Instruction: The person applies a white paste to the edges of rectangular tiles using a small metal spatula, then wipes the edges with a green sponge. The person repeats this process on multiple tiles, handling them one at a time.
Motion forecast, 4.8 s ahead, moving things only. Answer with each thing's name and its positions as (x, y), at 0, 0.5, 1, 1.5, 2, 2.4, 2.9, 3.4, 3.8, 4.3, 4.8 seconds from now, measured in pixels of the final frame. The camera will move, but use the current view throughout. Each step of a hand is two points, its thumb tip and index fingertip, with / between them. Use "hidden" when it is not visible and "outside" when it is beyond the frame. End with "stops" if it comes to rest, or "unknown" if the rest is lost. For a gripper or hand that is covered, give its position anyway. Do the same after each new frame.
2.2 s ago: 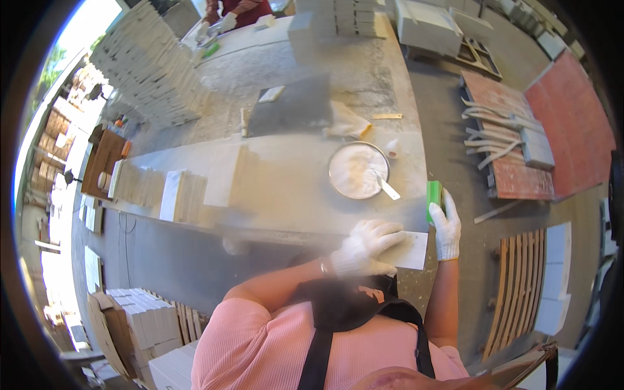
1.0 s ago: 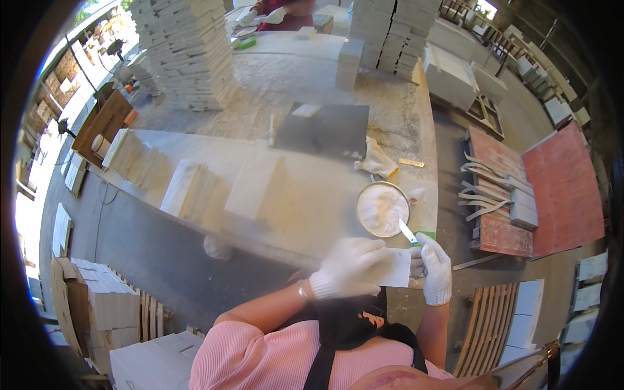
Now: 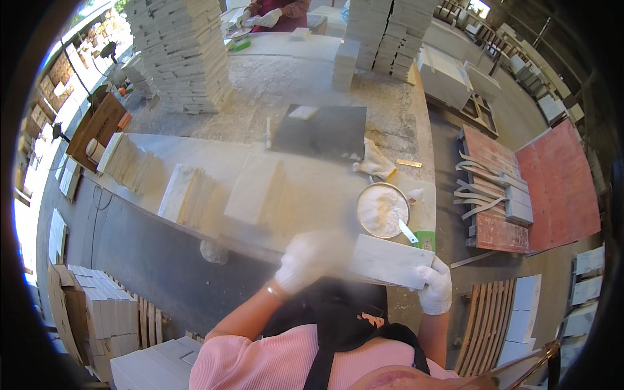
white rectangular marble tile: (390, 261) (370, 271) (346, 269) (346, 268) (344, 268) (344, 267) (343, 268) (341, 265) (343, 266) (347, 267) (350, 267)
left hand: (338, 264)/(340, 236) (324, 252)/(326, 231) (285, 200)/(277, 162) stops
right hand: (421, 270)/(411, 257) (400, 276)/(391, 264) (371, 272)/(367, 275) (369, 269)/(365, 272) (367, 268)/(363, 269) (367, 268)/(363, 269) stops

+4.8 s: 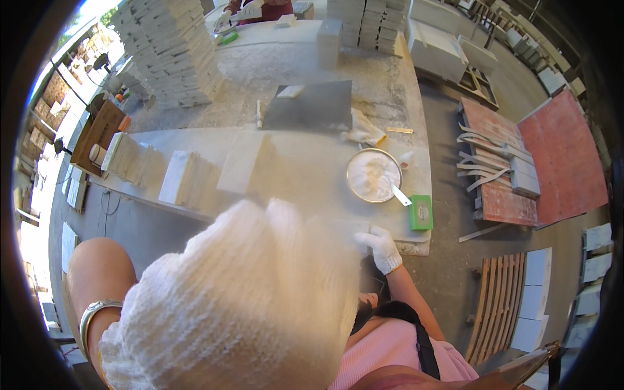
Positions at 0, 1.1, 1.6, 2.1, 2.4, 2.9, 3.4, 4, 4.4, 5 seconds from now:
white rectangular marble tile: (346, 237) (340, 235) (344, 234) (344, 232) (344, 223) (346, 214) (348, 207) stops
small metal spatula: (400, 195) (400, 195) (400, 195) (397, 191) (397, 192) (398, 196) (393, 187) (389, 184) stops
left hand: (328, 311)/(349, 272) (328, 249)/(331, 211) (353, 227)/(353, 217) (353, 223)/(351, 218) (349, 212)/(348, 207) (352, 204)/(349, 202) (352, 197)/(346, 194) stops
right hand: (358, 235)/(356, 235) (360, 235)/(355, 236) (364, 228)/(357, 220) (402, 196)/(403, 193) (399, 197)/(408, 189) (396, 201)/(400, 191) (405, 192)/(402, 188) (400, 187)/(396, 182) stops

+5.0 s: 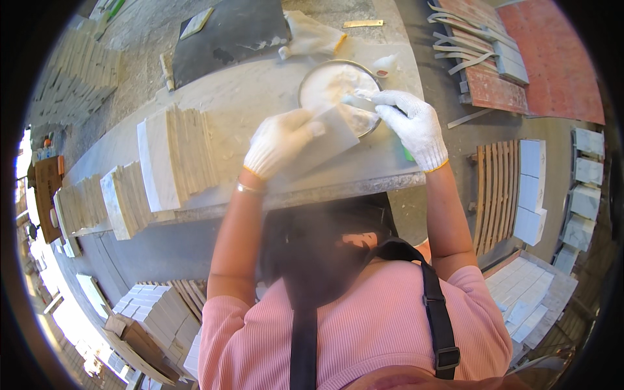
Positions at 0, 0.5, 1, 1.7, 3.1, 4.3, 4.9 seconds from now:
small metal spatula: (362, 101) (364, 104) (361, 101) (367, 111) (374, 113) stops
small white glue bottle: (386, 63) (386, 63) (386, 63) (386, 63) (390, 106) (387, 109) (396, 81)
right hand: (380, 110)/(374, 96) (381, 110)/(373, 99) (384, 110)/(377, 96) (390, 118)/(381, 105) (388, 120)/(382, 96) (385, 126)/(380, 106) (397, 96)/(394, 76)

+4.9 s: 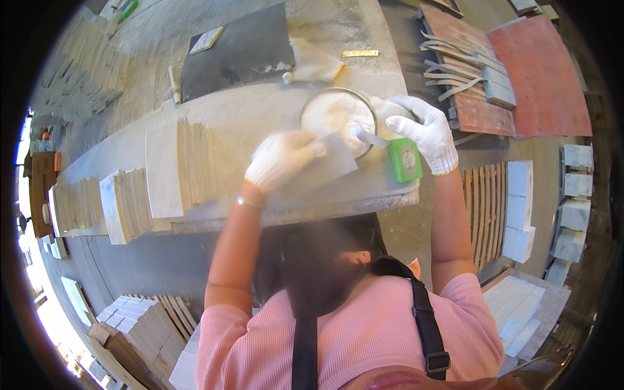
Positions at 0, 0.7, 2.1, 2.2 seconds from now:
small metal spatula: (372, 138) (372, 138) (363, 124) (363, 126)
small white glue bottle: (389, 109) (378, 91) stops
left hand: (320, 149)/(313, 150) (327, 143)/(329, 146) (317, 151)/(310, 143) (318, 151)/(310, 143)
right hand: (389, 123)/(387, 104) (378, 103)/(381, 91) (377, 129)/(371, 121) (376, 130)/(370, 121)

